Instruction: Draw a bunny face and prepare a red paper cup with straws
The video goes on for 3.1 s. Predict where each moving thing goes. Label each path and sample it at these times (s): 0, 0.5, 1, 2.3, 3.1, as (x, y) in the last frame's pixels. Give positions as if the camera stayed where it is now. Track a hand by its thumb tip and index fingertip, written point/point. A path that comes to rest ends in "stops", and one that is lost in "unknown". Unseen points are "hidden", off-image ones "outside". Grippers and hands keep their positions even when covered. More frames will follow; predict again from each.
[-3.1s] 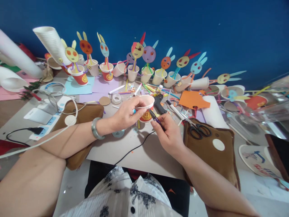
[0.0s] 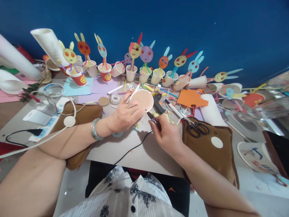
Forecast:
left hand: (140, 113)/(142, 116) (143, 113)/(142, 115) (143, 104)/(141, 104) (144, 109)/(142, 110) (143, 111)/(143, 113)

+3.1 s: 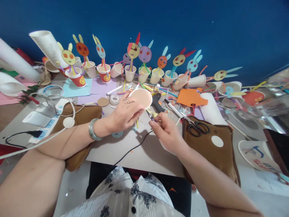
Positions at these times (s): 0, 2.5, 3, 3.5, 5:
red paper cup with gold emblem: (140, 102) (158, 106) (151, 112) (142, 99) (143, 100)
small dark thread snips: (152, 117) (184, 114) (178, 116) (168, 116) (162, 119)
left hand: (142, 111)/(142, 113) (148, 137)/(153, 128) (149, 109)/(152, 113) (137, 98)/(146, 95) (140, 100)/(145, 95)
right hand: (149, 120)/(157, 124) (163, 113)/(173, 119) (158, 116)/(170, 119) (158, 118)/(165, 121) (157, 118)/(160, 120)

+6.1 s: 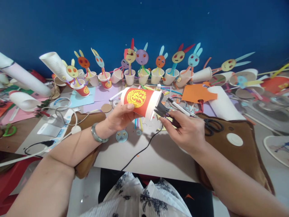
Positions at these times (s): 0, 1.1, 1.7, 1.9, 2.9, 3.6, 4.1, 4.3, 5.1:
red paper cup with gold emblem: (140, 101) (142, 106) (141, 105) (141, 105) (139, 103) (141, 106) (141, 110) (142, 111) (141, 113)
small dark thread snips: (166, 116) (169, 120) (168, 121) (167, 122) (166, 120) (167, 122) (166, 123) stops
left hand: (135, 103)/(143, 91) (137, 111)/(144, 97) (134, 109)/(142, 94) (134, 107)/(143, 95) (133, 103)/(141, 92) (136, 111)/(141, 103) (137, 115)/(141, 102) (136, 118)/(141, 103) (137, 121)/(140, 99)
right hand: (161, 118)/(165, 117) (163, 118)/(170, 119) (163, 121)/(170, 123) (163, 121)/(170, 124) (163, 122)/(166, 122) (163, 121)/(168, 123) (162, 123)/(169, 126) (162, 123)/(169, 126) (162, 123)/(167, 126)

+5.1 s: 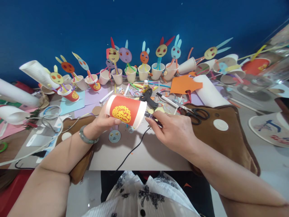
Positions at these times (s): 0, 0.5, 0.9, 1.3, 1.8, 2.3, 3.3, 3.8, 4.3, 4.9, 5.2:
red paper cup with gold emblem: (126, 111) (125, 108) (124, 107) (122, 102) (123, 105) (127, 108) (127, 107) (129, 109) (128, 109) (127, 107) (128, 109)
small dark thread snips: (154, 119) (152, 118) (152, 117) (152, 115) (153, 113) stops
left hand: (121, 120)/(124, 98) (119, 115)/(126, 103) (119, 113)/(126, 99) (115, 106)/(124, 95) (120, 112)/(124, 106) (125, 119)/(124, 97) (125, 118)/(127, 98) (127, 122)/(123, 99) (125, 120)/(127, 97) (125, 118)/(123, 94) (127, 121)/(124, 97)
right hand: (148, 118)/(155, 121) (148, 118)/(157, 121) (148, 117)/(156, 121) (149, 117)/(155, 118) (150, 114)/(157, 115) (151, 114)/(158, 115) stops

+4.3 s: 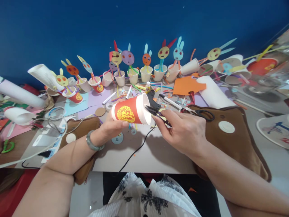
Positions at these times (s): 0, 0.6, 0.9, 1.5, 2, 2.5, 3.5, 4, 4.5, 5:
red paper cup with gold emblem: (131, 110) (130, 108) (131, 111) (132, 110) (130, 109) (131, 111) (131, 112) (138, 112) (142, 115) (143, 131)
small dark thread snips: (158, 115) (160, 114) (158, 115) (159, 116) (159, 115) (159, 117) (159, 118) (168, 118) (166, 111) (161, 117)
left hand: (128, 121)/(130, 99) (128, 120)/(126, 95) (130, 123)/(127, 99) (130, 121)/(130, 96) (128, 119)/(129, 96) (124, 121)/(130, 99) (123, 120)/(129, 103) (124, 105)/(139, 108) (135, 106)/(141, 109) (141, 130)/(140, 127)
right hand: (155, 117)/(163, 118) (156, 116)/(165, 119) (156, 116)/(163, 118) (155, 117)/(164, 121) (156, 116)/(164, 117) (157, 118)/(165, 121) (156, 120)/(165, 123) (157, 117)/(157, 112) (153, 114)/(156, 115) (148, 120)/(152, 120)

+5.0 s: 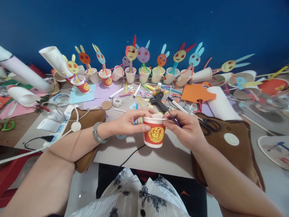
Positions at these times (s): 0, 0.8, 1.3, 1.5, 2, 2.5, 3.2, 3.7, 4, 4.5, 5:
red paper cup with gold emblem: (154, 130) (148, 120) (146, 116) (146, 114) (143, 116) (142, 120) (144, 124) (148, 123) (149, 122) (152, 123) (153, 119)
small dark thread snips: (174, 119) (165, 120) (163, 121) (162, 121) (161, 125) (160, 128) (165, 127) (166, 125) (166, 123) stops
left hand: (153, 129)/(151, 126) (149, 111)/(147, 111) (148, 112)/(146, 113) (148, 113)/(146, 113) (147, 116)/(145, 118) (148, 121)/(145, 122) (148, 120)/(146, 121) (150, 117)/(147, 117) (150, 115)/(147, 116) (151, 115)/(147, 116) (150, 115)/(144, 116)
right hand: (160, 120)/(163, 121) (157, 122)/(161, 121) (157, 123)/(164, 124) (157, 123)/(165, 125) (156, 126)/(167, 129) (157, 130)/(167, 133) (160, 129)/(169, 137) (161, 124)/(167, 132) (160, 124)/(165, 130) (159, 124)/(164, 129) (158, 123)/(161, 128)

